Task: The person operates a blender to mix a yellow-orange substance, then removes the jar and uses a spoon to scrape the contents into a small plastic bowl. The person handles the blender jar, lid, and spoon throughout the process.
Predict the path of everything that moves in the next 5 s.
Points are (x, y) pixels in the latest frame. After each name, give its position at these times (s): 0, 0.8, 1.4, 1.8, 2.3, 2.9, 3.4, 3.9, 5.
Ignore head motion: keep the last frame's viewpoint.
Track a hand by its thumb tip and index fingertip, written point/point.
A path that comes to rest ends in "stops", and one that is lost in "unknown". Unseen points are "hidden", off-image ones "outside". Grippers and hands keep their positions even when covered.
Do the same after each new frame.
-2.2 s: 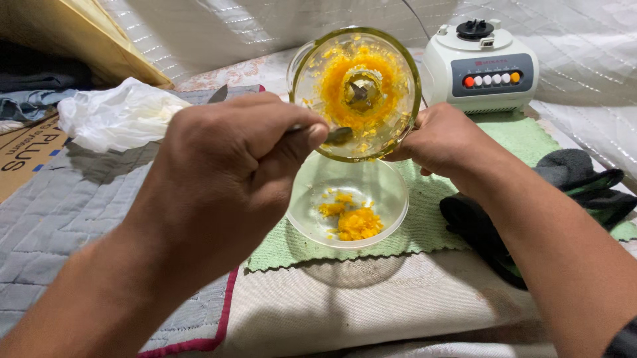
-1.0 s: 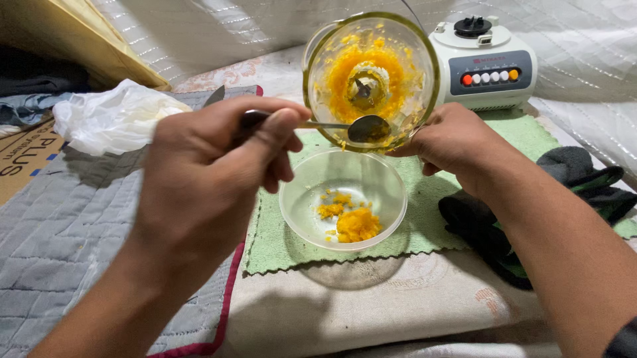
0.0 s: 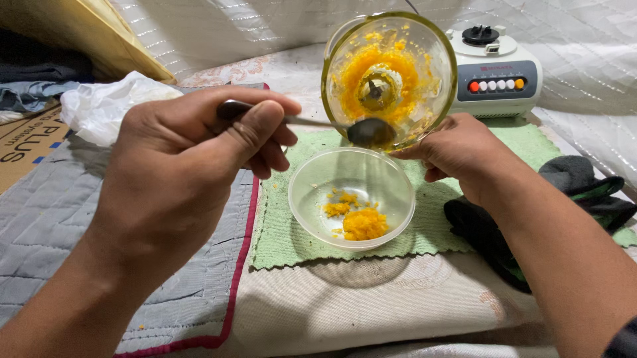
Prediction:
clear blender jar: (388, 83) (391, 88) (409, 80) (417, 72) (415, 74) (424, 59) (418, 68) (406, 81) (395, 92)
metal spoon: (311, 122) (319, 144) (384, 94) (392, 95) (402, 97) hidden hidden hidden (353, 119)
left hand: (270, 117)/(291, 118) (277, 144)/(304, 140) (371, 76)/(376, 88) (402, 92)/(403, 104) (382, 90)/(391, 99) (408, 75)/(408, 84) (403, 115)/(405, 113) (376, 117)/(384, 121) (337, 125)/(351, 121)
right hand: (394, 152)/(397, 146) (390, 159)/(397, 153) (389, 153)/(392, 148) (395, 152)/(394, 148) (395, 148)/(396, 147) (395, 137)/(404, 142) (394, 144)/(404, 151) (386, 152)/(383, 150) (386, 159)/(383, 148)

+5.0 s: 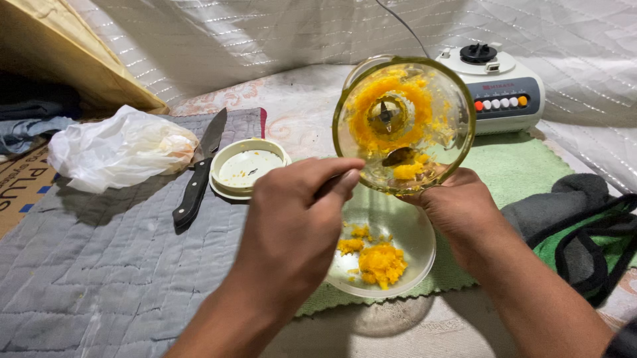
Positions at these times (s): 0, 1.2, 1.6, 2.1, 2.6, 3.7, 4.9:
clear blender jar: (402, 122) (396, 122) (399, 123) (395, 124) (399, 123) (389, 129) (387, 133)
metal spoon: (370, 164) (382, 154) (339, 196) (308, 172) (315, 202) hidden hidden
left hand: (354, 173)/(367, 165) (372, 159)/(381, 170) (303, 235)/(332, 198) (287, 199)/(298, 176) (292, 207)/(306, 202) (348, 180)/(358, 189) (356, 177)/(361, 182)

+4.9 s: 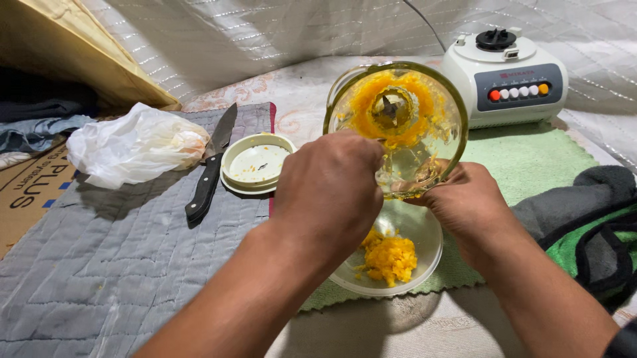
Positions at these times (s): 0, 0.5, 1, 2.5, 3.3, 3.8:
clear blender jar: (396, 126) (400, 127) (402, 119) (443, 85) (466, 70) (446, 62)
metal spoon: hidden (355, 165) (313, 190) (292, 187) hidden hidden
left hand: (363, 174)/(368, 178) (338, 177)/(351, 166) (276, 196)/(295, 191) (265, 202)/(285, 186) (454, 36)/(447, 64) (474, 77)/(483, 83)
right hand: (400, 184)/(398, 178) (398, 187)/(400, 180) (409, 186)/(407, 176) (411, 162)/(424, 158) (420, 156)/(428, 154) (414, 145)/(423, 154)

